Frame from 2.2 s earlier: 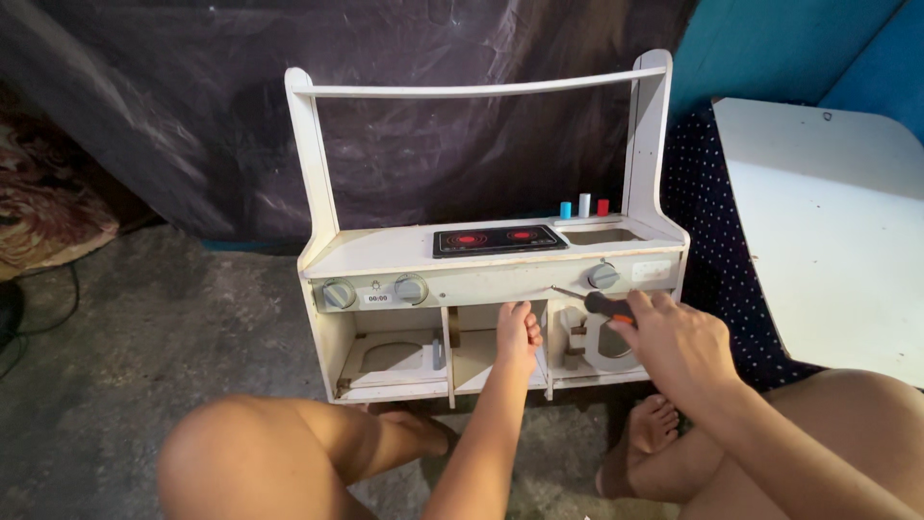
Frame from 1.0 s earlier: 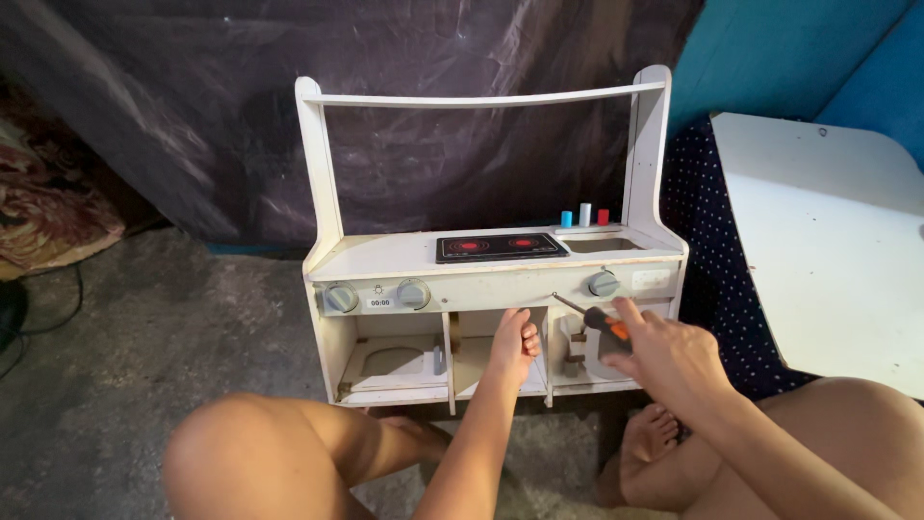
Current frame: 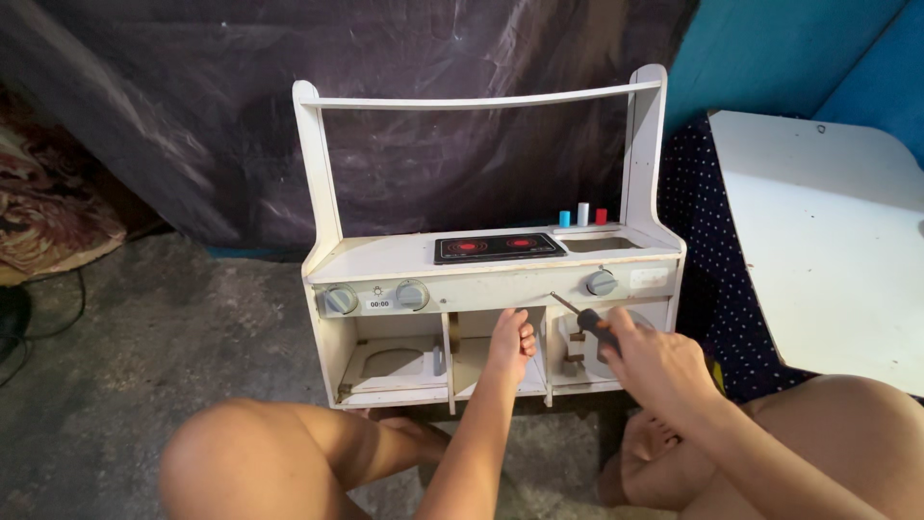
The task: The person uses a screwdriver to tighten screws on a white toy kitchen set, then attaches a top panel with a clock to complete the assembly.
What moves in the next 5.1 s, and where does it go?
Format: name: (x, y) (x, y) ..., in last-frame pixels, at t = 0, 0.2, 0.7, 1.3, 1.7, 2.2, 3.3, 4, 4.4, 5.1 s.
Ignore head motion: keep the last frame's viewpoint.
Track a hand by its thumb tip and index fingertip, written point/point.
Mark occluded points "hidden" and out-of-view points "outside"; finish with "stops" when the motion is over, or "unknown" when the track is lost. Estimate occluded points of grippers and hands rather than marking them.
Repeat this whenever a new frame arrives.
left hand: (524, 313)/(522, 310) (524, 316)/(522, 304) (508, 344)/(507, 334) (513, 395)/(503, 378) (513, 399)/(503, 380) (512, 398)/(503, 382) (534, 312)/(525, 303) (529, 306)/(526, 307) (530, 307)/(526, 310) (542, 312)/(545, 308)
right hand: (607, 351)/(618, 322) (608, 352)/(619, 318) (606, 346)/(621, 319) (606, 342)/(620, 319) (608, 354)/(614, 314) (600, 338)/(621, 321) (618, 363)/(625, 328) (612, 349)/(635, 330) (613, 351)/(632, 331) (614, 346)/(622, 319)

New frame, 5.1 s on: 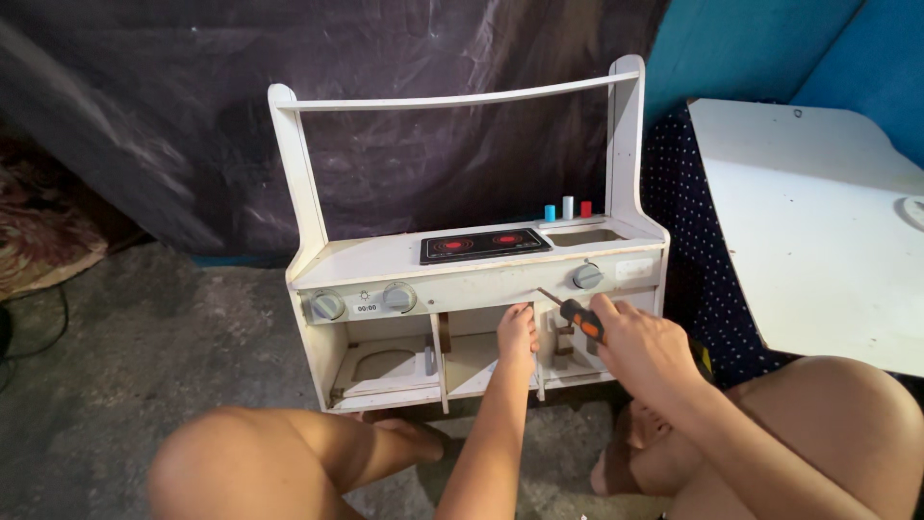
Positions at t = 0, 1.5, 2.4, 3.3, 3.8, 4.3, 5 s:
black and orange screwdriver: (576, 313) (580, 316) (583, 317) (619, 329) (607, 364) (543, 352) (520, 347)
left hand: (529, 308)/(531, 304) (525, 305)/(526, 307) (511, 298)/(520, 308) (533, 300)/(526, 305) (498, 323)/(502, 338) (499, 370)/(470, 344) (493, 369)/(482, 328)
right hand: (598, 340)/(605, 313) (590, 338)/(615, 323) (596, 340)/(623, 309) (650, 357)/(642, 371) (627, 393)/(618, 394) (521, 368)/(524, 374) (506, 366)/(501, 364)

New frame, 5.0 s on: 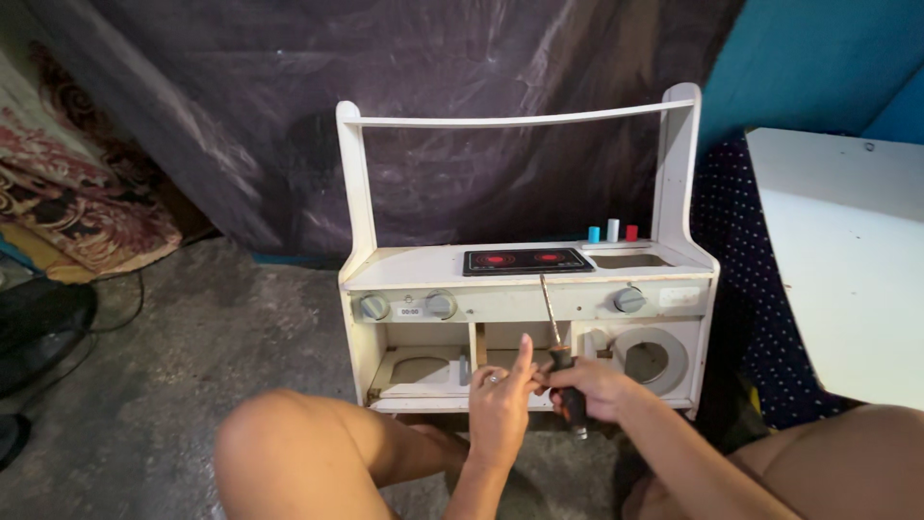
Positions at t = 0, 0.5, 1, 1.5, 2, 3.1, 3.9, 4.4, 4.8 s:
black and orange screwdriver: (562, 361) (563, 354) (547, 359) (555, 374) (516, 372) (489, 360) (463, 362) (453, 349) (447, 347)
small metal screw: hidden (530, 371) (517, 393) hidden hidden hidden hidden hidden hidden
left hand: (535, 380)/(527, 338) (527, 373)/(522, 364) (501, 363)/(509, 372) (447, 319)/(446, 333) (459, 320)/(460, 325) (458, 319)/(462, 324) (440, 334)/(438, 356) (458, 374)/(436, 367) (448, 376)/(432, 359)
right hand: (546, 379)/(541, 377) (540, 366)/(540, 368) (519, 374)/(517, 373) (544, 395)/(546, 384) (522, 397)/(532, 370) (491, 380)/(492, 349) (474, 348)/(462, 360) (461, 340)/(448, 360) (457, 341)/(448, 356)

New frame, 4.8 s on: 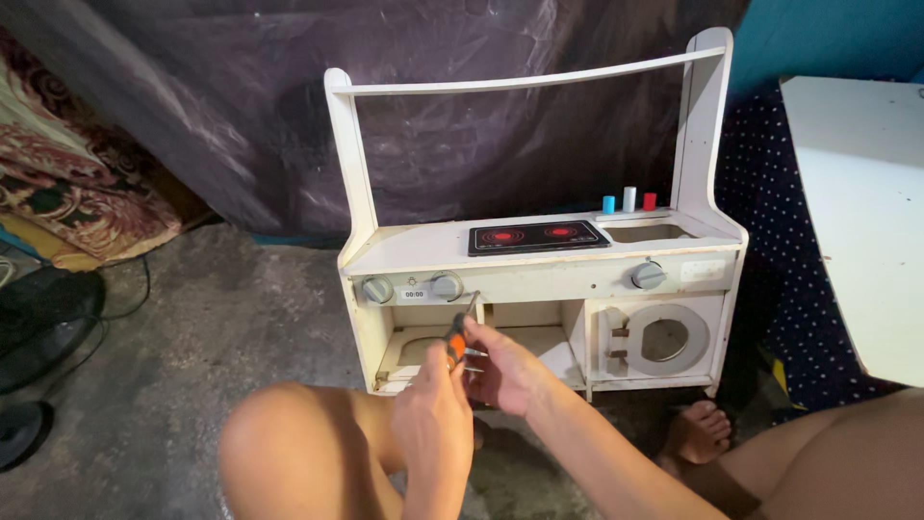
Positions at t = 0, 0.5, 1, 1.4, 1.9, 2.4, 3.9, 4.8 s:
left hand: (461, 366)/(443, 348) (475, 366)/(457, 349) (479, 368)/(442, 364) (479, 368)/(448, 361) (471, 365)/(445, 367) (472, 366)/(448, 356) (463, 360)/(438, 350) (436, 371)/(409, 364)
right hand: (469, 326)/(460, 342) (469, 325)/(459, 343) (462, 329)/(454, 346) (464, 325)/(458, 341) (467, 326)/(460, 347) (491, 335)/(495, 313) (486, 304)/(479, 303) (485, 301)/(480, 299)

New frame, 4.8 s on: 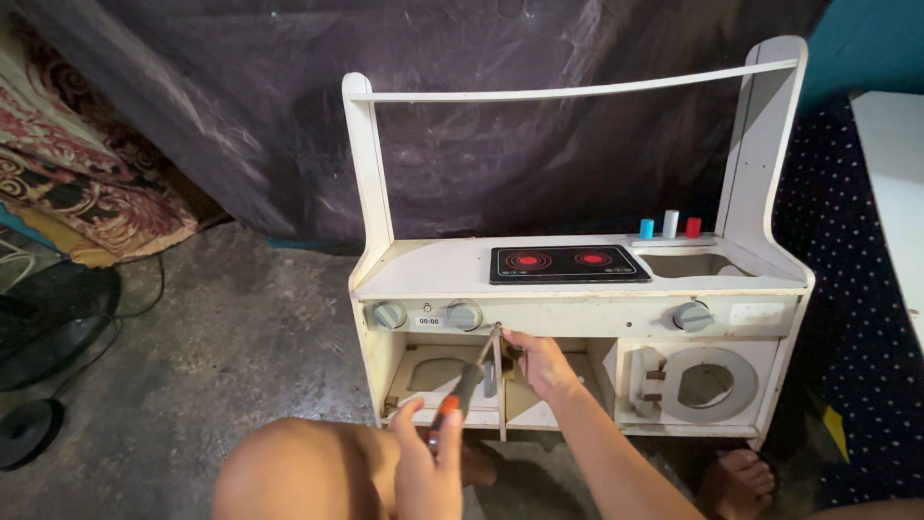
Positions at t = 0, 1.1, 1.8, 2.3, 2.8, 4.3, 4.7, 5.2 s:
black and orange screwdriver: (462, 387) (473, 376) (465, 376) (478, 390) (451, 385) (424, 393) (437, 433) (475, 400)
small metal screw: (498, 325) (497, 325) (497, 324) (495, 326) (496, 326) hidden (522, 353) hidden
left hand: (451, 418)/(421, 405) (478, 406)/(467, 379) (473, 414)/(453, 374) (495, 415)/(469, 377) (441, 400)/(433, 396) (422, 403)/(408, 394) (389, 402)/(396, 408) (464, 351)/(479, 336)
right hand: (506, 332)/(500, 328) (510, 332)/(499, 332) (510, 331)/(499, 329) (510, 331)/(502, 329) (509, 334)/(498, 332) (492, 366)/(483, 377) (538, 354)/(530, 353) (507, 353)/(508, 350)

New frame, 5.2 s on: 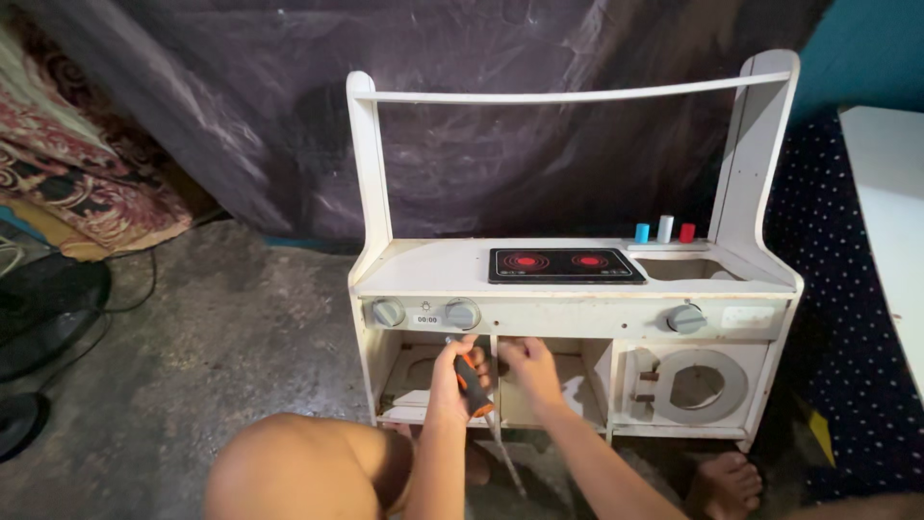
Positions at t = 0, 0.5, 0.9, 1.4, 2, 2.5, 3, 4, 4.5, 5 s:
black and orange screwdriver: (475, 393) (487, 379) (494, 379) (493, 383) (485, 415) (479, 367) (484, 368) (484, 369) (487, 366) (429, 362)
small metal screw: hidden hidden hidden hidden hidden (498, 343) (480, 343) (493, 339) (497, 325) (497, 325)
left hand: (466, 344)/(481, 330) (477, 328)/(474, 336) (481, 326)/(482, 325) (483, 326)/(487, 324) (482, 362)/(486, 359) (494, 371)/(480, 359) (494, 371)/(485, 365) (493, 368)/(486, 370) (497, 370)/(485, 364) (449, 346)/(437, 374)
right hand: (508, 348)/(508, 345) (503, 341)/(510, 342) (497, 346)/(500, 336) (500, 346)/(506, 336) (549, 400)/(544, 394) (514, 343)/(517, 334) (495, 341)/(499, 335) (493, 334)/(502, 339) (515, 352)/(526, 347) (526, 359)/(516, 364)

